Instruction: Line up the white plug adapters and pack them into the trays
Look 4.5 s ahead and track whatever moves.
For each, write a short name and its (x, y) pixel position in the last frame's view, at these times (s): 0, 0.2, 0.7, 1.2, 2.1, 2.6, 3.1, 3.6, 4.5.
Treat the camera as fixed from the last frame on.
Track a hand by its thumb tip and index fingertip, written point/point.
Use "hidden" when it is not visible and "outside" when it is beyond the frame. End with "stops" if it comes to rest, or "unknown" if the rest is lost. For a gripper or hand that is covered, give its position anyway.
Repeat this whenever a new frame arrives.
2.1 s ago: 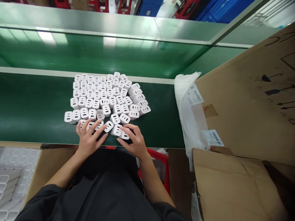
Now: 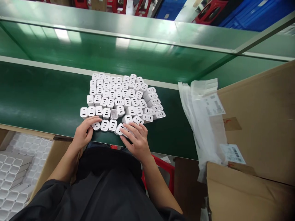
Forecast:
white plug adapter: (134, 135) (134, 135) (133, 134) (132, 134) (135, 135) (136, 135) (133, 137) (134, 137) (126, 135)
white plug adapter: (127, 132) (127, 132) (126, 132) (126, 132) (128, 133) (127, 133) (127, 134) (155, 134) (165, 128)
left hand: (90, 127)/(99, 119) (100, 129)/(103, 119) (109, 135)/(113, 122) (102, 133)/(106, 116) (113, 137)/(116, 123) (105, 135)/(104, 118) (103, 138)/(99, 117) (102, 136)/(99, 118) (110, 138)/(114, 122)
right hand: (123, 134)/(119, 130) (120, 136)/(120, 128) (118, 136)/(113, 128) (121, 138)/(121, 129) (126, 140)/(133, 130) (124, 139)/(129, 131) (124, 137)/(127, 130) (154, 139)/(165, 131) (122, 140)/(124, 128)

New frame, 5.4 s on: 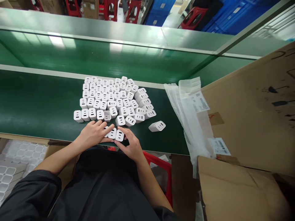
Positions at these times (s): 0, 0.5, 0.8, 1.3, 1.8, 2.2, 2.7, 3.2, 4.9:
stack of four white plug adapters: (102, 132) (83, 134) (79, 139) (57, 154) (6, 186) (15, 219) (14, 219) outside (16, 218)
white plug adapter: (120, 135) (118, 135) (121, 139) (58, 157) (20, 180) (20, 187) (21, 195) (27, 199) (26, 203)
left hand: (114, 140)/(113, 127) (68, 118)/(90, 119) (67, 120)/(84, 123) (32, 146)/(56, 142) outside outside (11, 213)/(15, 206) (6, 212)/(13, 208) (23, 208)/(21, 199)
right hand: (116, 139)/(117, 127) (117, 138)/(118, 127) (121, 140)/(122, 129) (63, 156)/(44, 147) (25, 173)/outside (17, 192)/(21, 195) (27, 199)/(24, 197) (38, 198)/(28, 201) (32, 202)/(28, 204)

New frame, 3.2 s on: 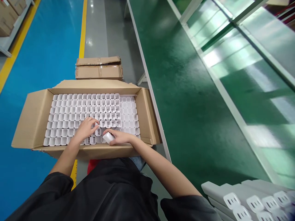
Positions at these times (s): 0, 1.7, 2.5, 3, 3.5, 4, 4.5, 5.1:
white plug adapter: (244, 201) (244, 201) (244, 201) (239, 204) (238, 197) hidden hidden hidden
white plug adapter: (255, 217) (255, 217) (255, 217) (255, 217) outside hidden hidden hidden
left hand: (99, 125)/(99, 124) (100, 133)/(103, 127) outside outside outside outside outside outside
right hand: (110, 145)/(104, 134) (104, 138)/(102, 136) outside outside outside outside outside outside

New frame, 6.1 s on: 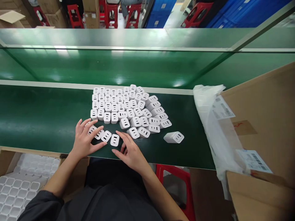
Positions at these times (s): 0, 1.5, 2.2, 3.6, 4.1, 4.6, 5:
white plug adapter: (86, 128) (95, 143) (95, 146) hidden (87, 135) (82, 134) (83, 134)
white plug adapter: (93, 131) (94, 135) (99, 139) hidden hidden hidden (90, 135)
white plug adapter: (99, 134) (94, 128) (104, 134) (102, 138) (103, 137) (105, 137) (97, 136)
white plug adapter: (106, 136) (111, 136) (113, 134) (110, 137) (111, 138) (113, 135) (109, 135)
white plug adapter: (115, 140) (118, 143) (119, 141) (118, 140) (118, 139) (123, 133) hidden
white plug adapter: (125, 123) (125, 123) (125, 123) (125, 123) (125, 123) (124, 128) (123, 133)
left hand: (105, 139)/(103, 128) (92, 144)/(101, 131) (102, 148)/(108, 129) (107, 143)/(109, 131) (119, 145)/(118, 131) (114, 140)/(114, 128) (128, 141)/(129, 126)
right hand: (115, 150)/(115, 133) (111, 140)/(112, 134) (113, 138)/(114, 130) (114, 145)/(114, 130) (124, 126)/(126, 119) (135, 134)/(123, 130) (145, 137)/(143, 129)

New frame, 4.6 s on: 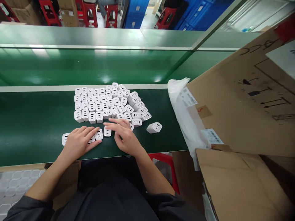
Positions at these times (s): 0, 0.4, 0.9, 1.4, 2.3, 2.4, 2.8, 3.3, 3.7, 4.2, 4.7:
white plug adapter: (91, 138) (82, 138) stops
white plug adapter: (99, 134) (95, 135) (90, 135) hidden hidden hidden hidden (91, 138) stops
white plug adapter: (107, 131) hidden hidden hidden hidden hidden (99, 138) stops
white plug adapter: (109, 126) (108, 131) (108, 133) (107, 136) (107, 137) (108, 137) (107, 138) (107, 138) (107, 138) (107, 138) (103, 140)
white plug adapter: (119, 129) (119, 128) (116, 133) (115, 136) (130, 141) (147, 136) (143, 133) (141, 131) stops
white plug adapter: (128, 126) (128, 126) (124, 131) (123, 135) (122, 136) (122, 136) (122, 136) (122, 136) (119, 137) (116, 139) hidden
left hand: (100, 139)/(99, 128) (113, 138)/(113, 124) (119, 139)/(116, 129) (110, 141)/(109, 128) (111, 143)/(109, 130) (111, 143)/(109, 129) (107, 142)/(104, 127) (54, 135)/(64, 125) (56, 142)/(71, 126) (47, 152)/(68, 124) (51, 150)/(68, 124)
right hand: (119, 131)/(106, 128) (129, 132)/(126, 124) (130, 135)/(125, 129) (122, 141)/(118, 128) (132, 145)/(132, 131) (145, 142)/(151, 128) (141, 137)/(147, 129) (113, 142)/(116, 130) (106, 142)/(106, 131) (103, 145)/(102, 130) (92, 146)/(90, 132)

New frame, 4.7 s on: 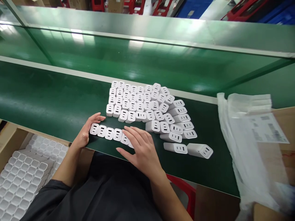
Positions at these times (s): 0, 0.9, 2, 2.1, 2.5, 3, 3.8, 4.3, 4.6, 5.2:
white plug adapter: (200, 150) (200, 150) (214, 156) (221, 163) (211, 176) (234, 185) (229, 174) (250, 173) (270, 171) (270, 171)
white plug adapter: (94, 129) (86, 128) (105, 134) (105, 134) (105, 134) (105, 134) (105, 134) (104, 136) (104, 134) (88, 129)
white plug adapter: (102, 131) (102, 129) (102, 129) (102, 129) (102, 129) (102, 129) (102, 129) (107, 132) (109, 132) (99, 130)
white plug adapter: (109, 133) (114, 131) (114, 131) (114, 131) (114, 131) (114, 131) (114, 131) (114, 131) (114, 131) (97, 129)
white plug adapter: (118, 134) (128, 138) (128, 138) (128, 138) (128, 138) (128, 138) (128, 138) (128, 138) (128, 138) (106, 130)
white plug adapter: (125, 138) (136, 140) (136, 140) (136, 140) (136, 140) (136, 140) (136, 140) (136, 140) (139, 140) (113, 132)
white plug adapter: (132, 142) (147, 144) (196, 165) (198, 165) (196, 164) (217, 171) (210, 163) (260, 156) (258, 158) (258, 158)
white plug adapter: (176, 148) (176, 148) (190, 151) (192, 151) (189, 150) (202, 159) (196, 152) (248, 146) stops
white plug adapter: hidden hidden hidden hidden (171, 151) (184, 152) (214, 144) (238, 137) stops
left hand: (84, 135)/(99, 113) (90, 135)/(83, 114) (184, 164)/(195, 150) (184, 164)/(196, 150) (177, 155)/(185, 143) (192, 163)/(197, 150) (176, 170)/(194, 150) (112, 142)/(114, 130) (116, 142)/(118, 124) (105, 135)/(106, 122)
right hand: (119, 145)/(122, 130) (141, 150)/(153, 135) (218, 157)/(213, 148) (223, 164)/(219, 155) (192, 171)/(210, 163) (213, 176)/(220, 161) (194, 157)/(199, 144) (234, 141)/(255, 132) (139, 152)/(140, 133) (114, 140)/(110, 121)

